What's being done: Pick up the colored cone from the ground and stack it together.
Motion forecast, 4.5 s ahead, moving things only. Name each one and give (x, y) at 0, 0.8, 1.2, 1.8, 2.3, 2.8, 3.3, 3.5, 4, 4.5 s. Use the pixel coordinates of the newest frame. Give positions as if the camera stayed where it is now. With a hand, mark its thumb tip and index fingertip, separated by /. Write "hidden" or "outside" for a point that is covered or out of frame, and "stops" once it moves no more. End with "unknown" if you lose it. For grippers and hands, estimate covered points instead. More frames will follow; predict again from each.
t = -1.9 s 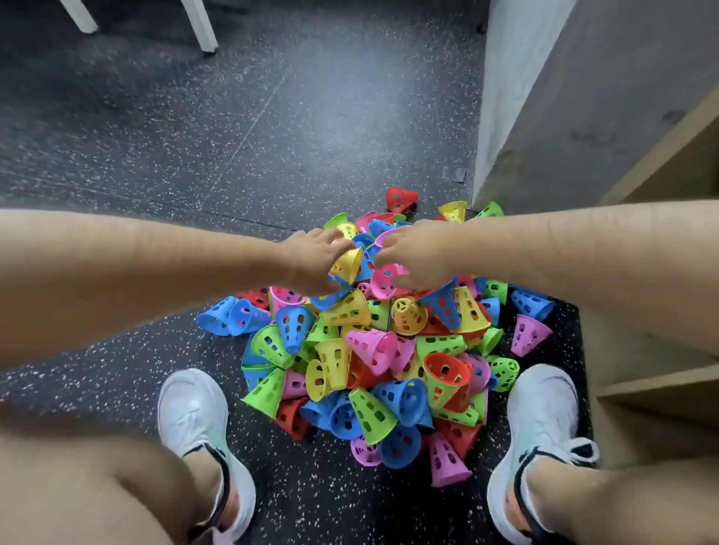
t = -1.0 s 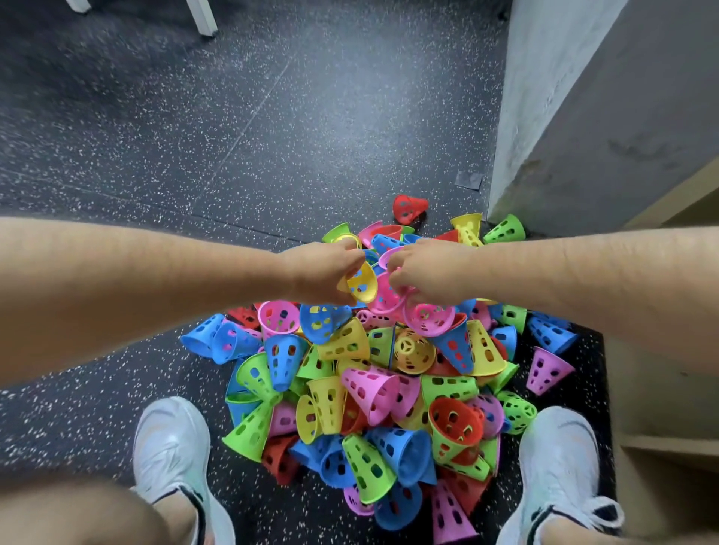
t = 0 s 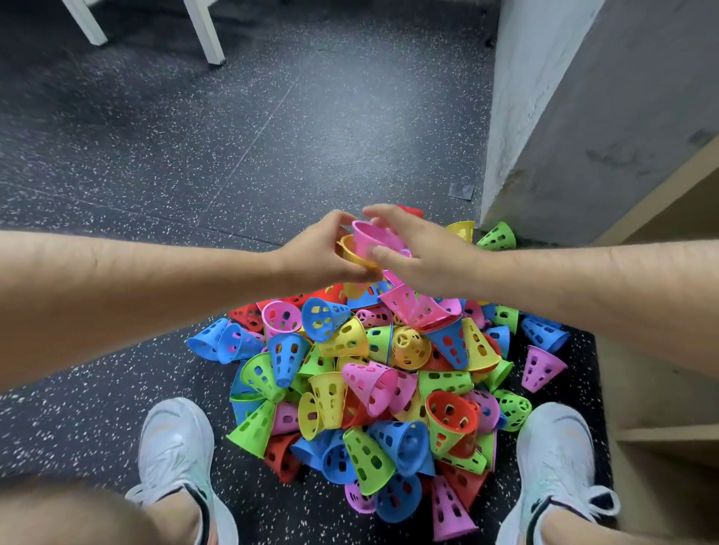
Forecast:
stack of colored cones with yellow base: (355, 265) (371, 303) (349, 293) (340, 324) (349, 315) (334, 267) (327, 268) (319, 266) (282, 300) (279, 291)
pink cone: (377, 243) (380, 294) (356, 281) hidden hidden hidden hidden hidden hidden hidden
pink cone: (426, 312) (429, 304) (382, 235) (350, 314) (358, 305) (340, 251) (330, 252) hidden hidden hidden
yellow cone: (410, 348) (410, 348) (410, 348) (410, 348) (394, 316) (363, 221) (343, 212) (322, 232) (290, 294) (285, 282)
blue cone: (324, 318) (324, 318) (324, 318) (324, 318) (324, 318) (324, 318) (324, 318) (324, 318) (323, 322) (329, 287)
left hand: (378, 279)/(360, 227) (381, 323)/(379, 282) (365, 312)/(352, 270) (352, 348)/(349, 306) (363, 334)/(355, 299) (352, 280)/(339, 251) (342, 285)/(332, 249) (333, 283)/(323, 242) (292, 323)/(285, 284) (290, 314)/(278, 275)
right hand: (371, 248)/(362, 210) (434, 311)/(453, 311) (398, 232)/(405, 246) (391, 328)/(387, 308) (388, 317)/(391, 292) (377, 217)/(368, 188) (346, 224)/(354, 199) (322, 247)/(330, 224) (336, 315)/(319, 309) (335, 279)/(336, 276)

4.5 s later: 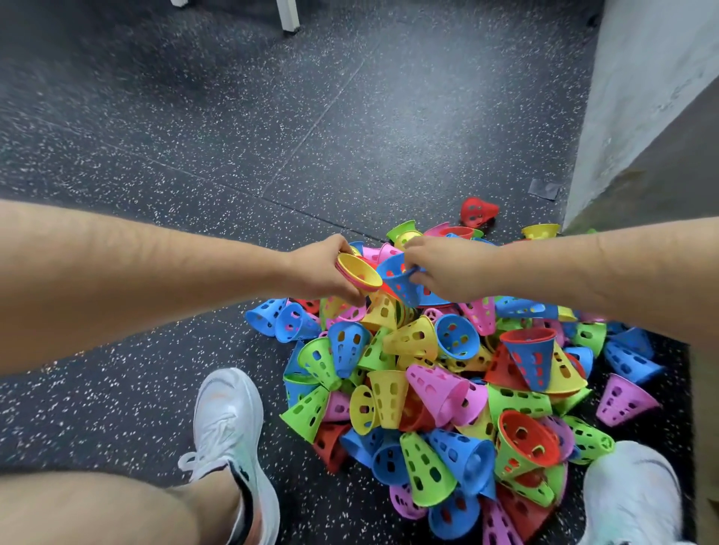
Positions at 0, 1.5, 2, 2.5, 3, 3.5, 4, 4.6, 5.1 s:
stack of colored cones with yellow base: (353, 279) (396, 319) (401, 299) (389, 310) (386, 309) (392, 310) (414, 306) (472, 325) (476, 342)
blue cone: (401, 280) (406, 311) hidden hidden hidden hidden hidden hidden hidden
green cone with blue cone inside: (456, 336) (463, 330) (411, 278) (398, 299) (395, 299) (400, 303) (422, 297) hidden hidden
yellow cone: (412, 338) (412, 338) (412, 338) (412, 338) (422, 334) (423, 328) (465, 274) (487, 316) (491, 335)
blue cone with red cone inside: (531, 357) (531, 357) (531, 357) (531, 357) (531, 357) (531, 357) (531, 357) (529, 357) (523, 295)
left hand: (363, 305)/(353, 261) (398, 348)/(394, 303) (406, 325)/(403, 283) (392, 338)/(390, 295) (389, 337)/(386, 295) (392, 340)/(389, 297) (415, 338)/(413, 295) (466, 363)/(469, 312) (479, 386)/(472, 325)
right hand: (412, 274)/(413, 270) (471, 313)/(455, 309) (426, 278)/(416, 265) (447, 307)/(432, 308) (440, 322)/(434, 325) (433, 311)/(430, 306) (484, 249)/(467, 245) (565, 337)/(553, 328) (568, 302)/(562, 295)

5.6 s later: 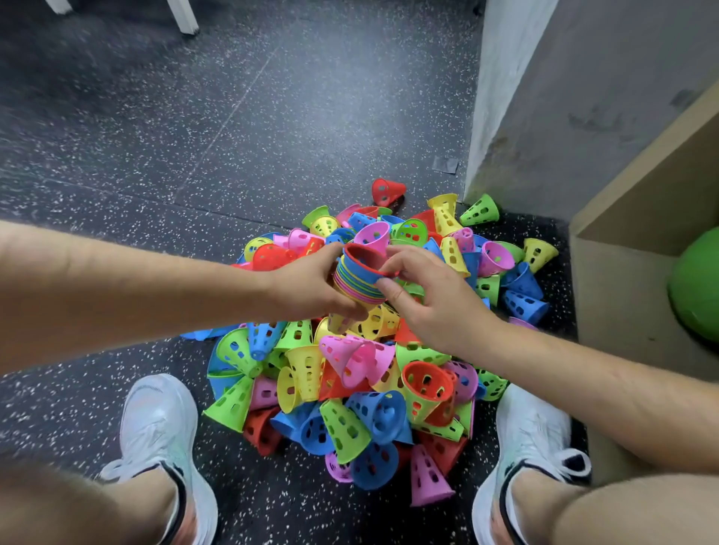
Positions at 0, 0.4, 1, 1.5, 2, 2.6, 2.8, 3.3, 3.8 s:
stack of colored cones with yellow base: (358, 283) (323, 322) (303, 331) (348, 305) (380, 278) (385, 263) (388, 260) (381, 284) (407, 324)
blue cone with red cone inside: (364, 264) (336, 307) (315, 320) hidden hidden hidden hidden hidden hidden
pink cone: (347, 357) (347, 357) (361, 310) (373, 286) (385, 277) (390, 264) (392, 262) hidden hidden
blue cone: (423, 260) (423, 260) (423, 260) (423, 260) (427, 250) (432, 239) (415, 229) (387, 279) (411, 320)
left hand: (359, 319)/(358, 269) (334, 355)/(329, 307) (303, 367)/(306, 316) (348, 338)/(357, 286) (395, 312)/(388, 271) (401, 291)/(393, 255) (404, 288)/(394, 252) (396, 315)/(389, 278) (424, 362)/(412, 316)
right hand: (382, 282)/(381, 278) (347, 335)/(349, 313) (338, 335)/(355, 311) (373, 290)/(380, 261) (394, 262)/(406, 237) (453, 241)/(447, 241) (440, 233)/(431, 231) (430, 280)/(415, 262) (468, 343)/(463, 318)

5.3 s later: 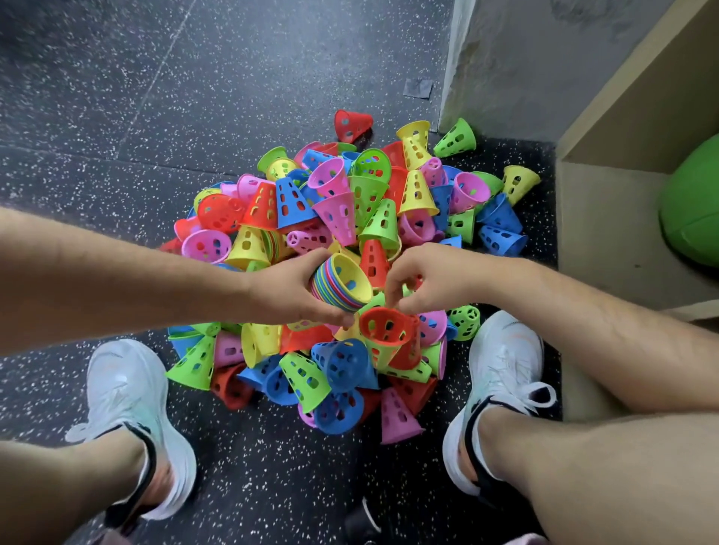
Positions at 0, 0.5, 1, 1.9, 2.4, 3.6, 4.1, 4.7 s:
stack of colored cones with yellow base: (338, 284) (339, 282) (330, 258) (332, 269) (335, 266) (352, 243) (343, 245) (339, 246)
yellow cone: (348, 279) (349, 275) (338, 248) hidden hidden hidden hidden hidden
green cone with red cone inside: (384, 335) (389, 316) (382, 228) (341, 258) (344, 255) hidden hidden hidden
green cone: (386, 300) (386, 300) (386, 300) (381, 303) (386, 294) (368, 219) (352, 236) (347, 238)
red cone: (374, 263) (374, 263) (374, 263) (374, 263) (374, 263) hidden (379, 248) (393, 233)
left hand: (351, 323)/(348, 274) (355, 319)/(348, 271) (347, 288)/(339, 251) (353, 306)/(340, 261) (358, 302)/(343, 260) (374, 279)/(359, 237) (359, 283)/(348, 239) (350, 283)/(343, 241)
right hand: (398, 308)/(392, 310) (380, 299)/(376, 296) (404, 207)/(410, 217) (383, 294)/(398, 269) (394, 294)/(398, 272) (369, 238)/(385, 208) (396, 252)/(381, 216) (379, 251)/(401, 220)

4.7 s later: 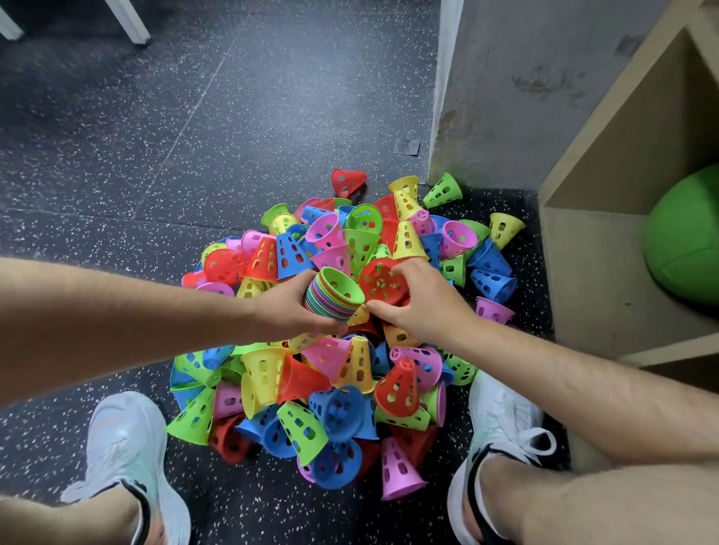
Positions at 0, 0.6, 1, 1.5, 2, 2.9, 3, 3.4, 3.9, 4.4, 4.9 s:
stack of colored cones with yellow base: (333, 297) (316, 291) (284, 288) (300, 276) (306, 274) (258, 292) (256, 288) (248, 280) (245, 284) (247, 266) (230, 259)
red cone: (383, 282) (313, 276) (281, 273) (301, 259) hidden hidden hidden hidden hidden hidden hidden
pink cone: (333, 260) (333, 260) (335, 269) (333, 229) (313, 261) (273, 282) (272, 279) (263, 270) (260, 275) (259, 255) hidden
blue cone: (292, 256) (292, 256) (292, 256) (292, 256) (292, 256) (292, 256) (292, 256) (307, 266) (321, 252) (264, 214) (252, 248)
left hand: (343, 331)/(337, 292) (328, 327)/(322, 287) (297, 323)/(288, 286) (310, 308)/(303, 272) (324, 305)/(313, 271) (269, 328)/(261, 290) (267, 324)/(259, 286) (260, 314)/(248, 280) (257, 318)/(244, 285) (259, 298)/(251, 266) (246, 293)/(241, 258)
right hand: (370, 300)/(391, 270) (323, 299)/(323, 265) (340, 267)/(333, 243) (349, 232)/(348, 231) (320, 265)/(318, 259) (291, 286)/(275, 273) (289, 289)/(272, 271) (296, 281)/(282, 258) (308, 255)/(308, 230) (234, 223)/(256, 193) (291, 262)/(269, 232)

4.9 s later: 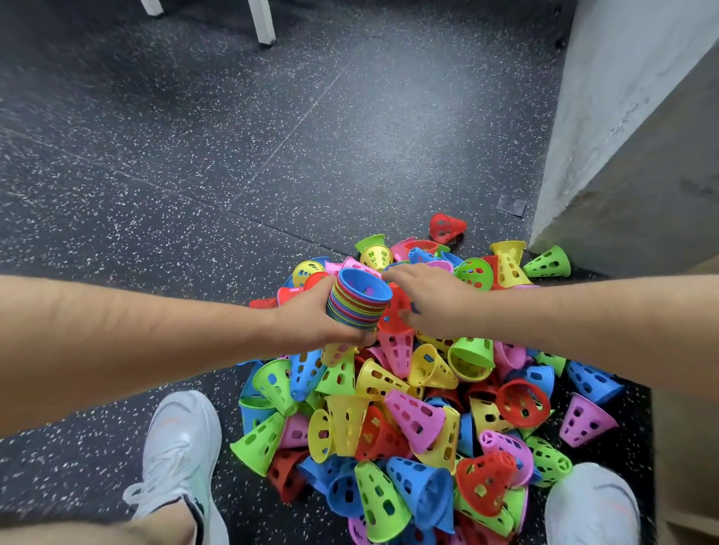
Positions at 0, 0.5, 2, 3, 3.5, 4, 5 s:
stack of colored cones with yellow base: (357, 302) (346, 314) (332, 286) (269, 300) (287, 292) (317, 296) (314, 296)
blue cone: (364, 287) (353, 300) hidden hidden hidden hidden hidden
red cone: (395, 309) (394, 321) (337, 269) (275, 284) (293, 276) hidden hidden
red cone: (322, 288) (322, 288) hidden (320, 301) (343, 241) (324, 280) (322, 282)
red cone with yellow cone inside: (363, 292) (363, 292) (363, 292) (363, 292) (363, 292) (363, 292) (372, 307)
left hand: (366, 343)/(367, 303) (362, 358)/(348, 313) (345, 327)/(339, 290) (283, 339)/(269, 298) (302, 333)/(295, 296) (329, 338)/(326, 295) (327, 336)/(318, 298)
right hand: (403, 313)/(384, 275) (392, 319)/(395, 295) (346, 245)/(352, 254) (323, 313)/(302, 289) (325, 239)/(351, 229) (327, 294)/(330, 258) (383, 319)/(373, 291)

